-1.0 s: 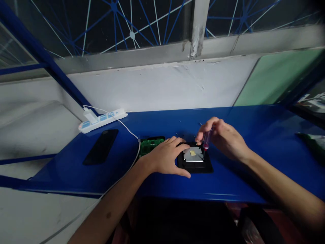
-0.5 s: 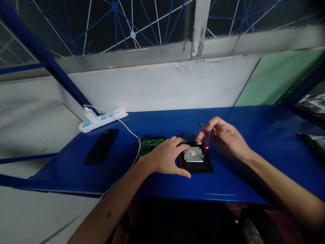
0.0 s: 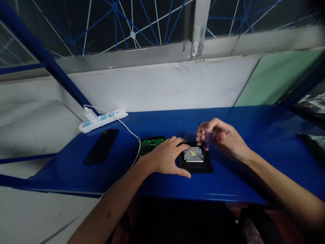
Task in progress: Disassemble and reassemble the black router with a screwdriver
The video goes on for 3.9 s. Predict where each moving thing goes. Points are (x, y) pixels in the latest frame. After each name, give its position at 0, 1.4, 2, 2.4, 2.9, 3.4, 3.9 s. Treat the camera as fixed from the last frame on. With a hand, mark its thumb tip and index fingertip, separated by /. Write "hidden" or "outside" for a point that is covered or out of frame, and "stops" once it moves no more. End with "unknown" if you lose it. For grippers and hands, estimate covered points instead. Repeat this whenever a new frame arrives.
screwdriver with clear purple and red handle: (207, 144) (205, 138) (205, 130) (199, 127) (198, 127) (204, 133) (188, 138)
left hand: (191, 180)/(192, 149) (192, 180)/(192, 149) (192, 181)/(191, 146) (191, 154)/(186, 141) (190, 152)/(187, 138) (192, 163)/(186, 145) (191, 181)/(188, 145)
right hand: (217, 135)/(209, 133) (204, 126)/(203, 121) (214, 117)/(217, 113) (207, 120)/(212, 117) (208, 120)/(213, 117) (210, 121)/(214, 115) (189, 131)/(190, 122)

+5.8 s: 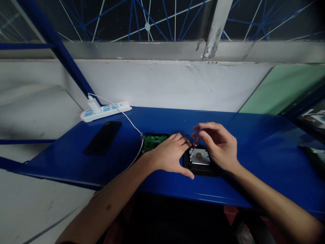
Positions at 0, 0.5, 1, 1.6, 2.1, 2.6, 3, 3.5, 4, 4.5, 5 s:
right hand: (202, 134)/(200, 126) (202, 133)/(201, 125) (203, 135)/(200, 125) (199, 135)/(200, 129) (199, 139)/(202, 134) (199, 138)/(197, 132) (200, 140)/(199, 134) (204, 133)/(198, 127) (204, 135)/(199, 129) (202, 138)/(198, 132) (203, 136)/(198, 128)

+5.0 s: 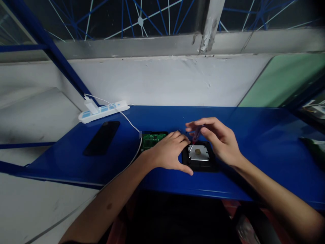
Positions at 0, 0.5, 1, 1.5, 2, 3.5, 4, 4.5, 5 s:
screwdriver with clear purple and red handle: (194, 139) (194, 139) (195, 139) (196, 139) (196, 138) (206, 121) (209, 119) (210, 130) hidden
left hand: (194, 178)/(194, 144) (194, 178)/(194, 143) (194, 178)/(194, 144) (193, 178)/(193, 144) (194, 178)/(194, 144) (197, 141)/(192, 134) (201, 142)/(196, 138) (199, 158)/(194, 138) (194, 178)/(193, 144)
right hand: (201, 132)/(195, 125) (200, 134)/(195, 126) (201, 133)/(196, 127) (203, 131)/(196, 126) (200, 133)/(195, 125) (215, 113)/(215, 109) (219, 111)/(219, 106) (206, 124)/(204, 121) (205, 130)/(205, 125)

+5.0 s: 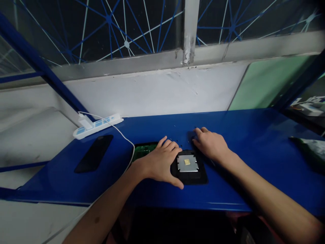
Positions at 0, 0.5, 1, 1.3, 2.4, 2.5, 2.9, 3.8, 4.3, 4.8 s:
silver metal plate with yellow pad: (187, 163) (187, 163) (187, 163) (187, 163) (187, 163) (188, 163) (187, 161) (187, 147) (186, 145) (186, 143)
left hand: (184, 189)/(184, 153) (185, 191)/(182, 156) (185, 191)/(181, 158) (184, 192)/(182, 157) (182, 187)/(182, 157) (182, 187)/(182, 157) (183, 185)/(183, 155) (185, 158)/(183, 139) (184, 154)/(182, 137) (185, 152)/(182, 136)
right hand: (195, 137)/(196, 132) (191, 160)/(189, 149) (193, 176)/(189, 158) (194, 173)/(190, 158) (196, 172)/(189, 158) (195, 172)/(189, 158) (195, 171)/(190, 156) (192, 159)/(191, 139) (192, 156)/(190, 136) (192, 154)/(191, 135)

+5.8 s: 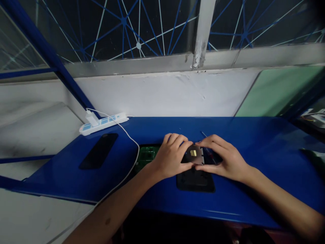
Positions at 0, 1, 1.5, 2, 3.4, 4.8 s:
silver metal plate with yellow pad: (193, 155) (198, 159) (194, 150) (194, 147) (195, 150) (198, 156)
left hand: (195, 162)/(192, 146) (206, 173)/(198, 147) (199, 162)/(192, 141) (193, 158)/(189, 140) (195, 160)/(190, 142) (201, 169)/(196, 145)
right hand: (198, 168)/(197, 146) (196, 172)/(192, 145) (198, 160)/(196, 141) (202, 158)/(200, 139) (200, 161)/(198, 142) (200, 181)/(194, 142)

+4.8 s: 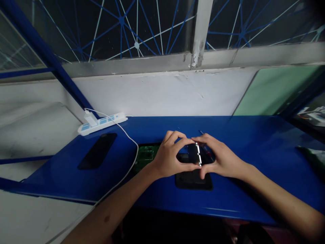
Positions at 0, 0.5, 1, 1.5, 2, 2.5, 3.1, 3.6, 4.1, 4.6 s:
silver metal plate with yellow pad: (196, 155) (198, 160) (192, 151) (192, 147) (192, 148) (192, 149) (192, 152) (194, 163) (192, 166) (192, 167)
left hand: (200, 168)/(194, 144) (203, 173)/(198, 148) (197, 163)/(191, 142) (192, 157)/(189, 139) (192, 157)/(189, 140) (192, 159)/(190, 142) (193, 163)/(190, 147) (196, 175)/(190, 158) (193, 180)/(188, 162) (195, 173)/(191, 160)
right hand: (199, 180)/(192, 141) (193, 173)/(191, 149) (196, 162)/(193, 143) (198, 157)/(196, 138) (199, 158)/(197, 138) (199, 160)/(196, 141) (199, 163)/(195, 146) (199, 144)/(199, 139) (199, 146)/(198, 140) (200, 147)/(199, 140)

